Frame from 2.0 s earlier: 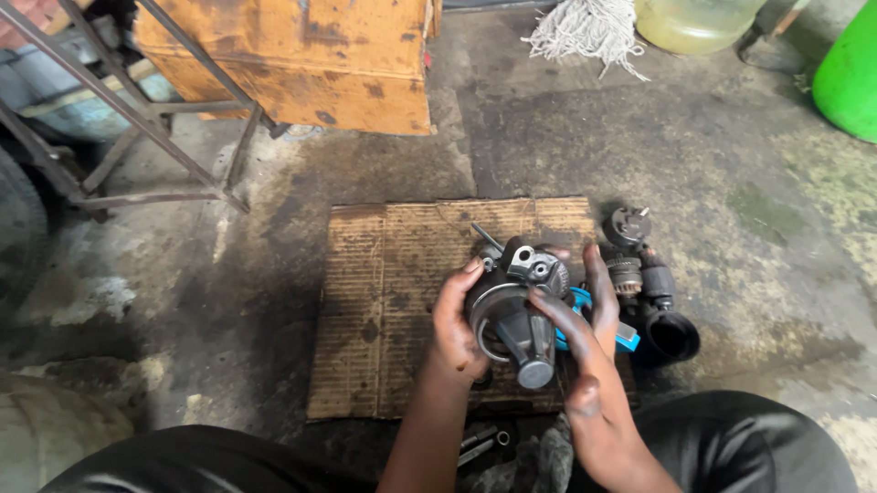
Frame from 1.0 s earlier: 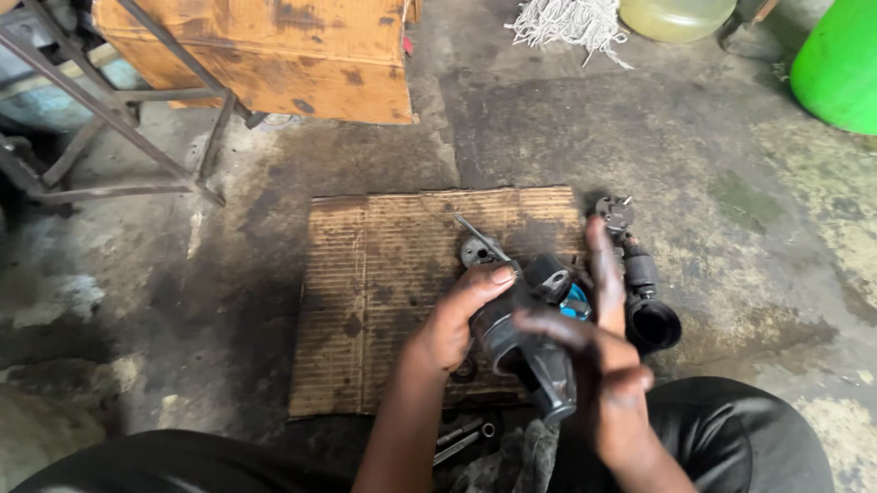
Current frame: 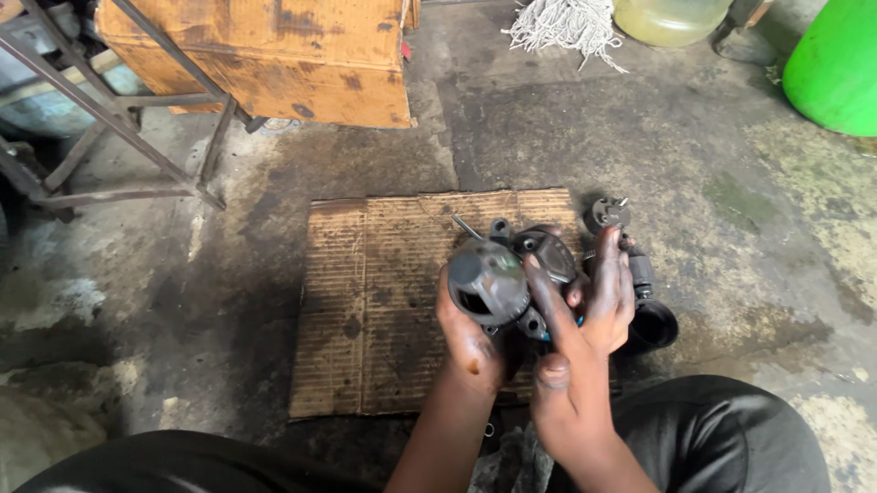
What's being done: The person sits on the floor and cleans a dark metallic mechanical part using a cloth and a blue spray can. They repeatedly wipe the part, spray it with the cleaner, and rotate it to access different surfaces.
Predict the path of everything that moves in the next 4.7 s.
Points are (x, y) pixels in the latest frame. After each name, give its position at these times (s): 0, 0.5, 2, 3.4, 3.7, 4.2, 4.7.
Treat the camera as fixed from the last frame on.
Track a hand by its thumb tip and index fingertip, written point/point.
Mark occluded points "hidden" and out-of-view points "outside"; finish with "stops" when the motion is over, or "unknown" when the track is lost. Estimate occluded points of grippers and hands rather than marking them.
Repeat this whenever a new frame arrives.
dark metal starter motor housing: (502, 281) (504, 276) (486, 277) (444, 268) (456, 274) (499, 322) (509, 283)
gray cleaning cloth: (518, 463) (518, 463) (518, 463) (525, 430) (642, 364) (552, 353) (604, 292)
left hand: (455, 253)/(509, 244) (457, 267)/(521, 245) (437, 268)/(503, 249) (413, 248)/(483, 234) (416, 249)/(503, 233) (458, 265)/(497, 263) (462, 240)/(500, 230)
right hand: (559, 365)/(534, 266) (513, 356)/(532, 255) (515, 344)/(526, 271) (513, 482)/(501, 475) (637, 301)/(647, 273) (546, 326)/(532, 294) (660, 279)/(629, 250)

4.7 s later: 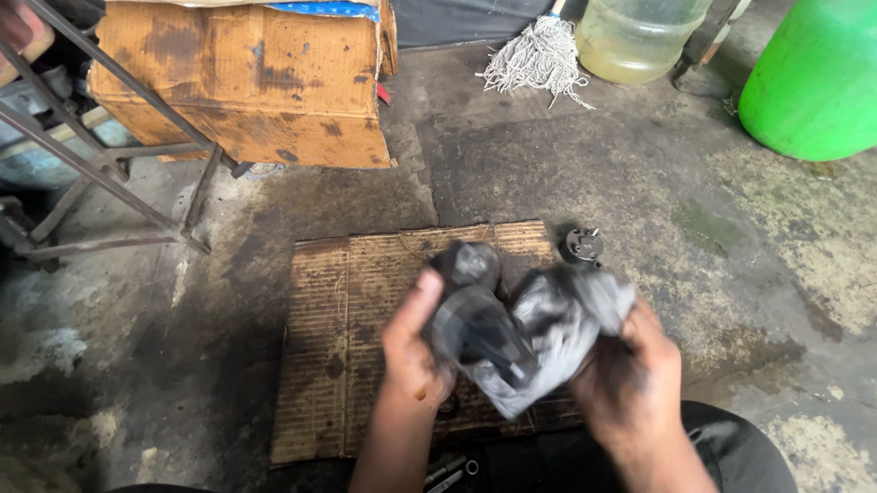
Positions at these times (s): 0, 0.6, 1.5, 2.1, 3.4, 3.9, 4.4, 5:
dark metal starter motor housing: (476, 318) (443, 292) (449, 298) (489, 321) (464, 329) (456, 288) (400, 297) (440, 296)
gray cleaning cloth: (559, 329) (505, 376) (537, 329) (593, 419) (525, 400) (461, 373) (515, 346) (500, 316)
left hand: (427, 277)/(467, 265) (446, 296)/(465, 250) (487, 301)/(432, 243) (465, 331)/(423, 214) (411, 299)/(449, 233) (395, 275)/(448, 273) (342, 282)/(384, 256) (459, 298)/(401, 263)
right hand: (618, 310)/(589, 282) (567, 405)/(504, 333) (511, 358)/(500, 288) (594, 306)/(548, 331) (515, 363)/(507, 349) (444, 399)/(435, 378) (531, 310)/(522, 298) (493, 361)/(490, 313)

